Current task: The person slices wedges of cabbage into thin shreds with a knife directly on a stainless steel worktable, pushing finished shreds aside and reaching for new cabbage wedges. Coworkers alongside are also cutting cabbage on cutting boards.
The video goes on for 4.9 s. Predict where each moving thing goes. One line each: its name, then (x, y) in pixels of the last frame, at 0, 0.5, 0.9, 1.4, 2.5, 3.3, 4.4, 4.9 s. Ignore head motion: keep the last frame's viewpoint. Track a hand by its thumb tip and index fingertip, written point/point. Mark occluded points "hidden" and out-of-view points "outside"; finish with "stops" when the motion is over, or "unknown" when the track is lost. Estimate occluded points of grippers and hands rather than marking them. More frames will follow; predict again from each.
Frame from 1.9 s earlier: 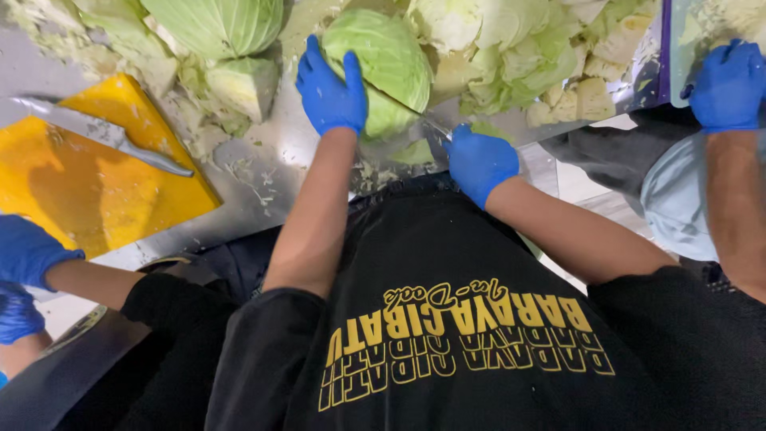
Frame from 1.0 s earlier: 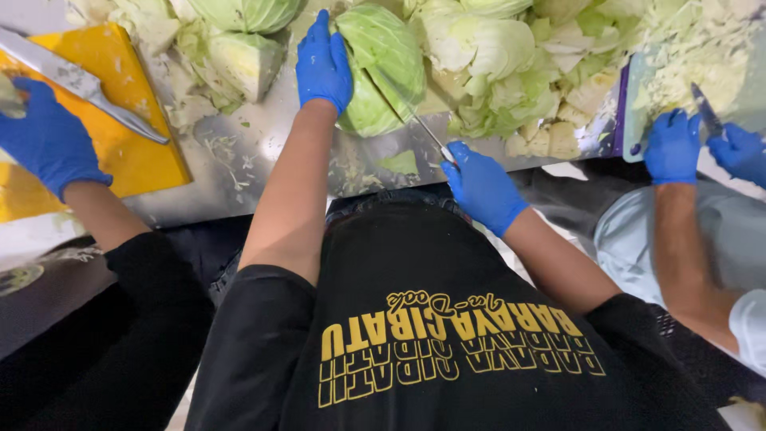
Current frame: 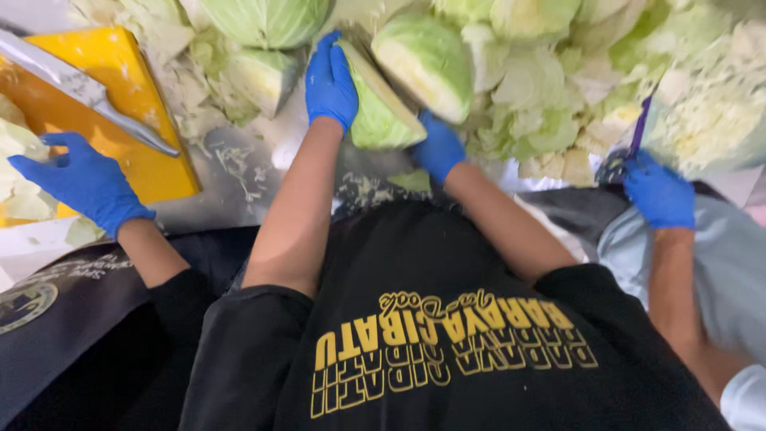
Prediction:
red-handled knife: (438, 103) (445, 72) (404, 120) (406, 120) (415, 111) (393, 124) (371, 104) (371, 104)
green cabbage: (377, 105) (387, 102) (388, 101) (392, 106) (366, 112) (372, 95) (361, 121) outside
left hand: (336, 43)/(334, 27) (367, 132)/(353, 78) (375, 130)/(354, 76) (380, 142)/(348, 103) (363, 128)/(343, 79) (382, 124)/(335, 98) (360, 146)/(354, 118) (415, 29)/outside
right hand: (406, 130)/(412, 119) (473, 128)/(486, 130) (437, 163)/(448, 158) (429, 162)/(443, 154) (407, 116)/(410, 105) (425, 168)/(435, 159) (393, 131)/(402, 135) (390, 132)/(401, 129)

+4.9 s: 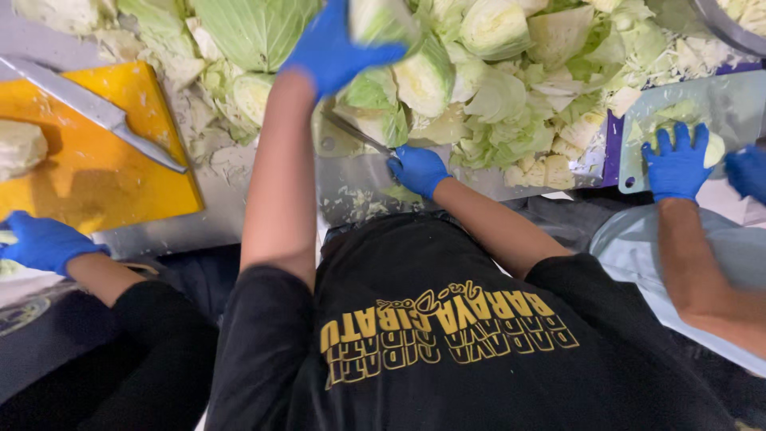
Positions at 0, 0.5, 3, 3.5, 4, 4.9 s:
red-handled knife: (363, 135) (376, 150) (475, 140) (443, 85) (414, 122) (391, 114)
cabbage half: (424, 74) (424, 74) (424, 74) (397, 100) (391, 105) (406, 119)
right hand: (381, 158)/(391, 157) (390, 171)/(400, 166) (461, 164)/(453, 167) (436, 86)/(444, 73) (439, 163)/(450, 155) (411, 147)/(422, 141)

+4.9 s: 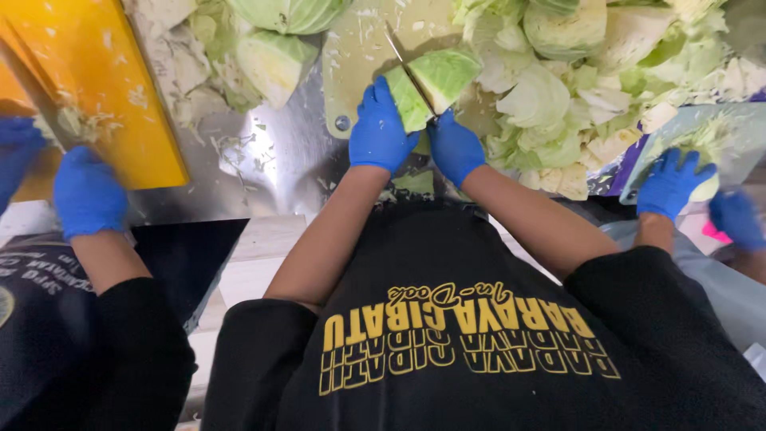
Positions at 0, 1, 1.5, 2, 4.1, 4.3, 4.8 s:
red-handled knife: (410, 74) (434, 114) (431, 110) (437, 112) (458, 83) (469, 68) (458, 104)
cabbage half: (429, 86) (434, 51) (466, 47) hidden hidden hidden hidden
large green cabbage: (287, 12) (287, 12) (287, 12) (313, 7) (363, 6) (395, 68) (404, 96)
right hand: (427, 119)/(438, 112) (443, 148)/(456, 141) (440, 147)/(453, 143) (441, 145)/(456, 142) (453, 127)/(454, 131) (462, 114)/(458, 116) (489, 165)/(484, 136)

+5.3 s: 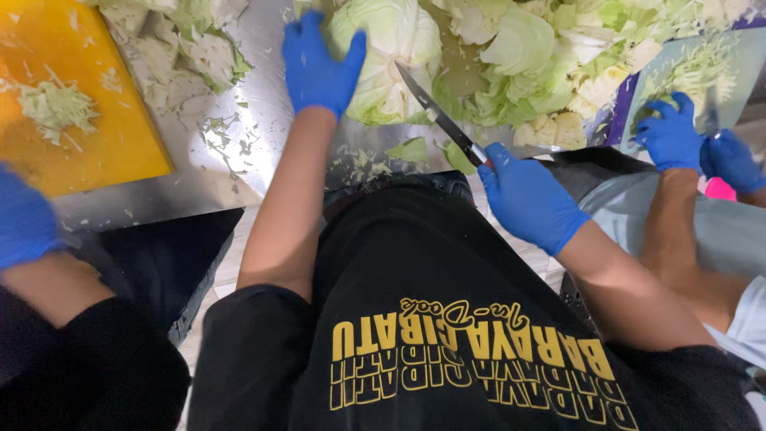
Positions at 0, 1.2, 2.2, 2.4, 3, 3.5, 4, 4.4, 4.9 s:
red-handled knife: (443, 117) (403, 128) (370, 70) (370, 55) (430, 157) (372, 64) (359, 64) (378, 86) (413, 59)
large green cabbage: (385, 57) (390, 74) outside outside (345, 22) (343, 21) (323, 35) (302, 44) (310, 53)
left hand: (363, 37)/(318, 15) outside outside outside (348, 71)/(310, 3) (354, 56)/(314, 35) (344, 71)/(302, 50) (323, 35)/(263, 19) (286, 47)/(286, 38)
right hand: (484, 167)/(492, 162) (412, 146)/(416, 133) (381, 98)/(389, 92) (390, 87)/(398, 84) (467, 186)/(480, 179) (396, 108)/(407, 101) (388, 110)/(398, 90) (398, 114)/(406, 98) (421, 84)/(435, 81)

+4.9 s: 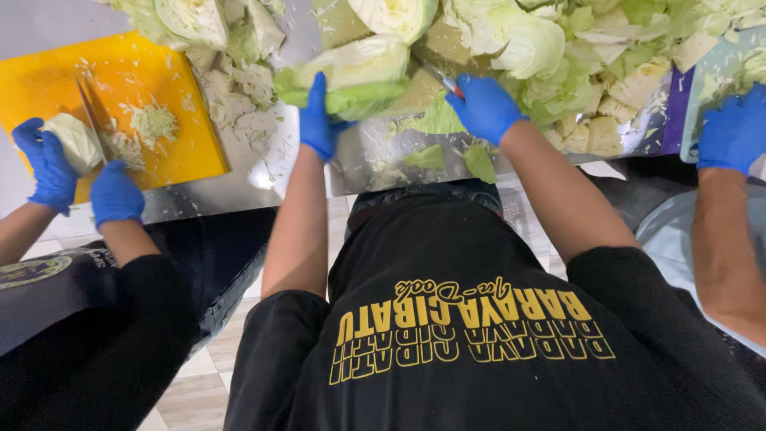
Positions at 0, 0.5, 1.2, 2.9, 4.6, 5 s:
red-handled knife: (437, 74) (443, 84) (421, 116) (433, 148) (452, 43) (434, 59)
large green cabbage: (347, 78) (385, 93) (401, 83) (426, 85) hidden hidden
cabbage half: (393, 14) (393, 14) (393, 14) (393, 14) hidden (423, 29)
left hand: (322, 71)/(328, 67) (362, 104)/(364, 105) (399, 121)/(350, 88) outside unknown
right hand: (444, 96)/(460, 93) (473, 138)/(482, 126) (455, 166)/(463, 156) (462, 184)/(464, 165) (462, 99)/(473, 88) (448, 105)/(461, 97)

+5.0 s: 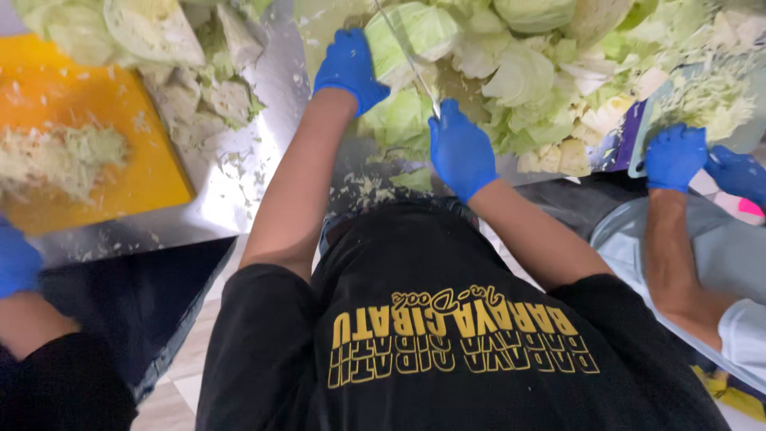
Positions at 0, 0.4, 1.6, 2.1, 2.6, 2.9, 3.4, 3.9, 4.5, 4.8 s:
red-handled knife: (416, 72) (418, 87) outside outside (474, 120) (456, 171) (425, 165) (424, 190) (497, 99) (585, 2)
cabbage half: (409, 42) (413, 51) (374, 2) outside hidden hidden hidden hidden hidden hidden
loose cabbage leaves: (397, 122) (397, 122) (397, 122) (397, 122) (446, 149) (478, 165) hidden hidden hidden hidden
left hand: (386, 89)/(356, 28) (394, 100)/(361, 37) (384, 32)/outside outside (413, 172)/(408, 95) (427, 167)/(448, 133) (241, 81)/(212, 30) (389, 55)/(384, 12) (406, 139)/(392, 72) (409, 136)/(389, 95)
right hand: (430, 121)/(443, 113) (434, 133)/(447, 113) (413, 10)/outside outside (464, 159)/(467, 160) (445, 205)/(448, 209) (416, 201)/(416, 196) (405, 226)/(405, 221) (488, 150)/(493, 146) outside

